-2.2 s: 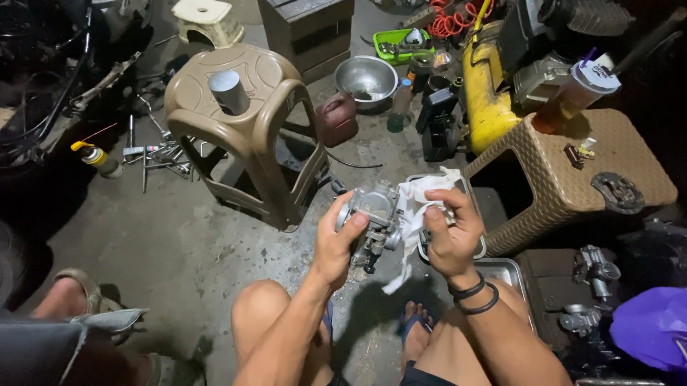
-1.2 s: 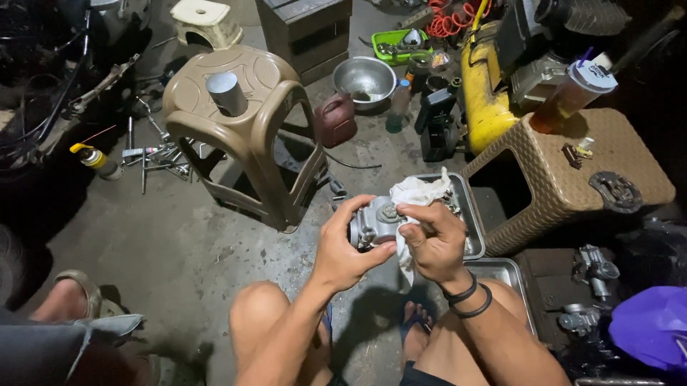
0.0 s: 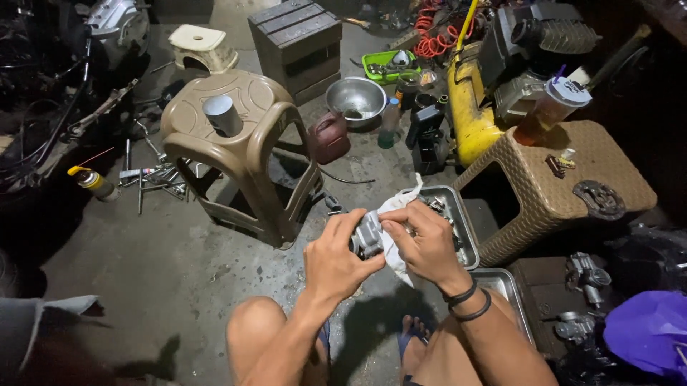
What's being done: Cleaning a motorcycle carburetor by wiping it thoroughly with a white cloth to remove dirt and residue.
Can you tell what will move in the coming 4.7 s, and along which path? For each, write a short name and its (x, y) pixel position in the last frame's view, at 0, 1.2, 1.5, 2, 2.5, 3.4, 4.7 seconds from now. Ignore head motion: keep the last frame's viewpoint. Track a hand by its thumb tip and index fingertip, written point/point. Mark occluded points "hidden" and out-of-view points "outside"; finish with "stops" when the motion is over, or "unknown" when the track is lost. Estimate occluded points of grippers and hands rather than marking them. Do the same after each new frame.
silver metal carburetor: (367, 234) (374, 238) (375, 231) (367, 231) (374, 249) (370, 248) (392, 258)
white cloth: (396, 223) (400, 227) (423, 225) (426, 232) (419, 229) (415, 215) (393, 222)
left hand: (386, 254)/(364, 211) (387, 258)/(372, 215) (392, 249)/(363, 209) (389, 251)/(353, 205) (387, 277)/(366, 236) (382, 264)/(356, 251) (404, 271)/(421, 276)
right hand: (385, 220)/(379, 217) (387, 216)/(384, 213) (434, 193)/(427, 192) (447, 195)/(450, 171) (444, 195)/(445, 180) (426, 208)/(423, 198) (404, 251)/(396, 250)

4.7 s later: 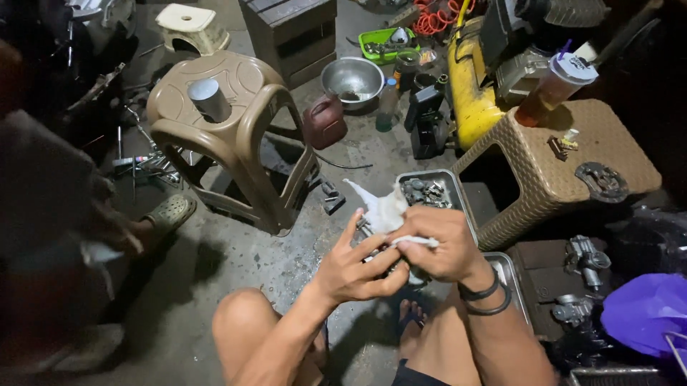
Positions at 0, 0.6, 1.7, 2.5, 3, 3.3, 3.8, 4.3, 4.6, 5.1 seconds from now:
silver metal carburetor: (383, 249) (382, 262) (386, 238) (366, 213) (356, 218) (353, 221) (351, 227) (358, 225) (358, 224) (354, 220)
white cloth: (384, 211) (371, 223) (409, 210) (396, 229) (398, 205) (368, 192) (365, 195) (374, 194) (380, 194) (380, 187)
left hand: (395, 263)/(413, 267) (392, 264)/(412, 274) (394, 257)/(407, 260) (387, 245)/(350, 191) (379, 244)/(340, 189) (377, 245)/(346, 193) (375, 248)/(350, 198) (371, 246)/(358, 200) (371, 244)/(360, 200) (371, 235)/(355, 198)
right hand: (396, 241)/(387, 240) (393, 244)/(389, 255) (401, 210)/(382, 204) (391, 198)/(392, 201) (430, 182)/(420, 172) (363, 228)/(358, 198) (362, 246)/(357, 206) (368, 232)/(366, 197) (367, 230)/(361, 201) (363, 220)/(360, 200)

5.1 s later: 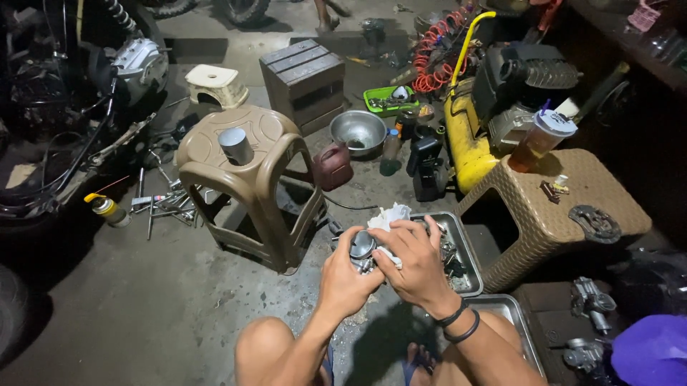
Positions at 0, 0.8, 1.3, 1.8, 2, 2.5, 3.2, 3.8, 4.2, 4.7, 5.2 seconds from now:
right hand: (373, 251)/(370, 234) (375, 244)/(371, 228) (378, 241)/(370, 224) (383, 236)/(371, 228) (382, 240)/(371, 230) (382, 247)/(370, 237) (376, 261)/(368, 238) (375, 266)/(369, 234) (379, 263)/(377, 230) (388, 261)/(382, 234) (390, 260)/(387, 232)

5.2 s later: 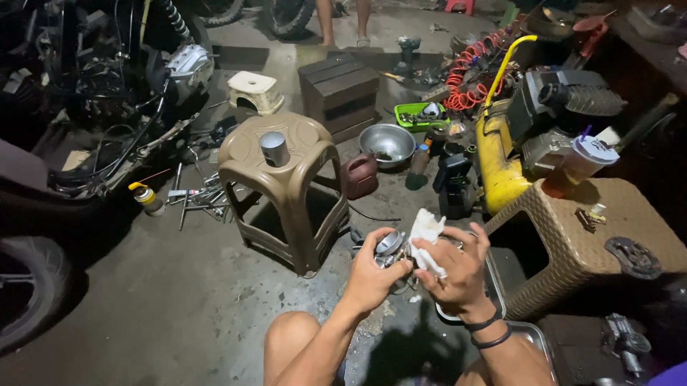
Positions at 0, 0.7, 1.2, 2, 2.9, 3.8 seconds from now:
silver metal carburetor: (393, 253) (389, 252) (387, 251) (390, 252) (384, 252) (362, 245)
white cloth: (425, 236) (421, 237) (415, 238) (420, 238) (413, 237) (387, 235)
left hand: (408, 263)/(395, 234) (410, 264)/(390, 230) (401, 264)/(392, 233) (403, 266)/(392, 234) (398, 264)/(384, 232) (376, 253)/(360, 226)
right hand: (417, 269)/(416, 241) (408, 273)/(416, 235) (403, 282)/(406, 244) (410, 272)/(412, 236) (405, 271)/(406, 239) (387, 275)/(382, 245)

